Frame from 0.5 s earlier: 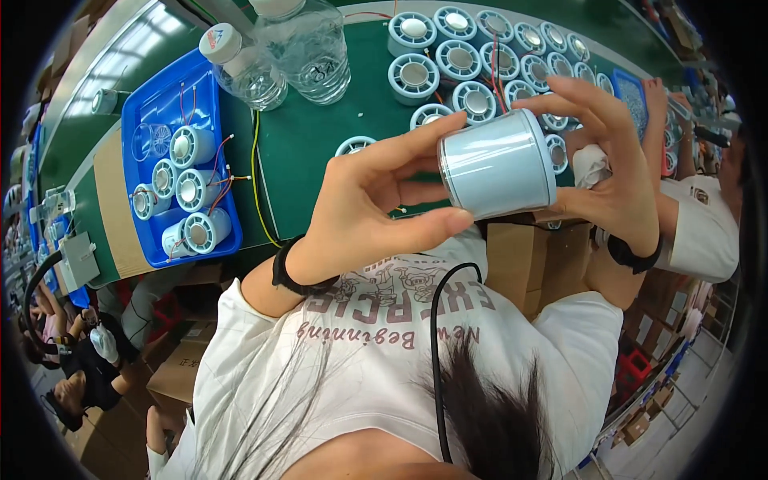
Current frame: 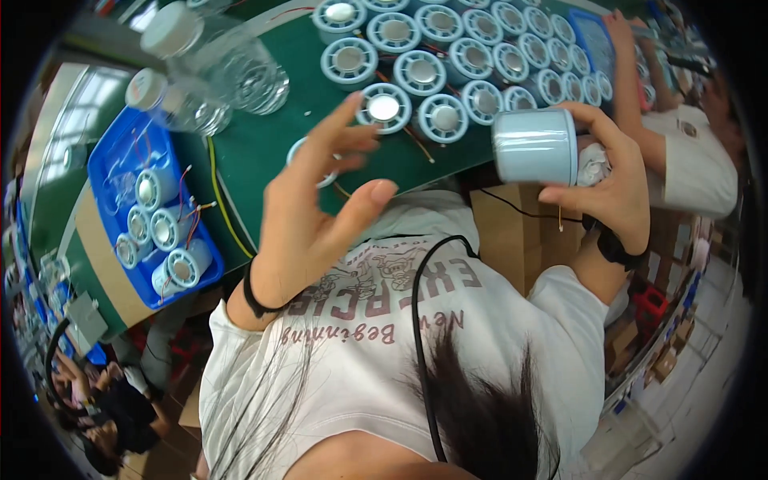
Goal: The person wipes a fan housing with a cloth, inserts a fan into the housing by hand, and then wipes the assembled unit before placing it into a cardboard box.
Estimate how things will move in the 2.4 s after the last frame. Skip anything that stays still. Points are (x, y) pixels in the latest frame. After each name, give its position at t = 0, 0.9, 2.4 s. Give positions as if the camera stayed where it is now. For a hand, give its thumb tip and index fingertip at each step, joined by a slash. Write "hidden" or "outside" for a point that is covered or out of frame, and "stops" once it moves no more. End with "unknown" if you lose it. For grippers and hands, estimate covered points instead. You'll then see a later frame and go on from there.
light blue cylindrical fan unit: (535, 146) (544, 193) (546, 180)
light blue cylindrical fan unit: (308, 161) (363, 150) (243, 190)
left hand: (377, 178)/(369, 114) (378, 173)/(370, 112) (275, 196)/(227, 154)
right hand: (544, 190)/(555, 116) (545, 201)/(553, 209) outside

